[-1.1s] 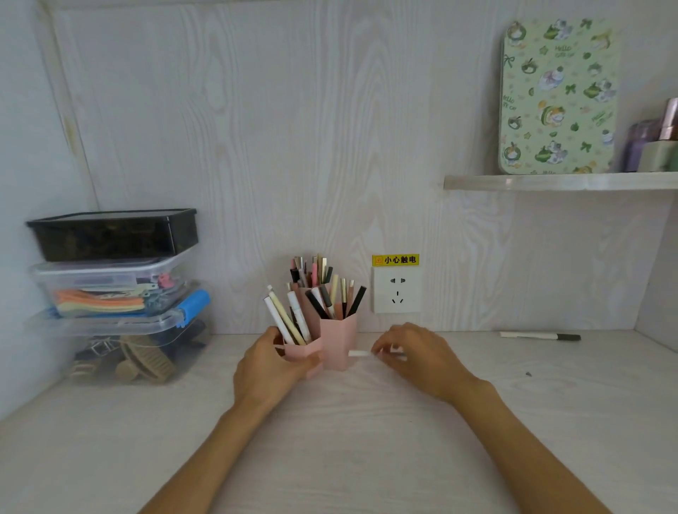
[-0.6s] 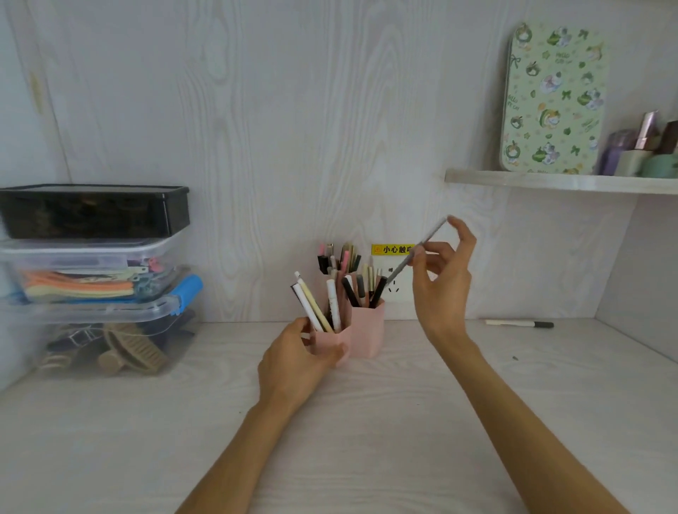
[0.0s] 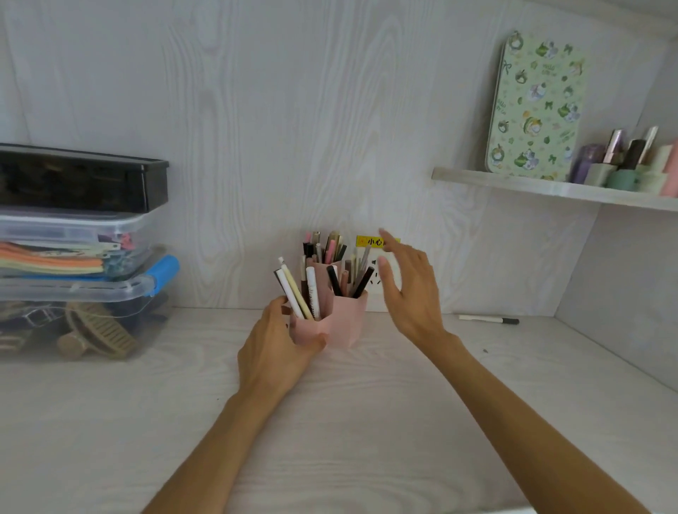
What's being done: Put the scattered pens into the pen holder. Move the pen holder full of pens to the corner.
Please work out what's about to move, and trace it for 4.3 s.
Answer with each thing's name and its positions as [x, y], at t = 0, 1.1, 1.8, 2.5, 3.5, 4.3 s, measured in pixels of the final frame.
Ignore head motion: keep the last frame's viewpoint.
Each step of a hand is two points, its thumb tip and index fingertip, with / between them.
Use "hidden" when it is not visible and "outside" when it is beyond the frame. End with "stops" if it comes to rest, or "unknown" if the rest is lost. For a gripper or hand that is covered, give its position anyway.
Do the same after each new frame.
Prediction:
pink pen holder: [329, 318] [332, 317] [321, 327] [325, 310] [562, 332] [569, 316]
white pen with black cap: [488, 319] [416, 229] hidden hidden hidden hidden
left hand: [329, 333]/[292, 299] [330, 330]/[299, 301] [326, 332]/[296, 305] [317, 330]/[295, 302] [556, 338]/[542, 321] [559, 319]/[540, 311]
right hand: [384, 257]/[382, 232] [419, 220]/[444, 179] [295, 280]/[286, 267] [329, 311]/[356, 287] [573, 327]/[597, 329] [591, 309]/[612, 308]

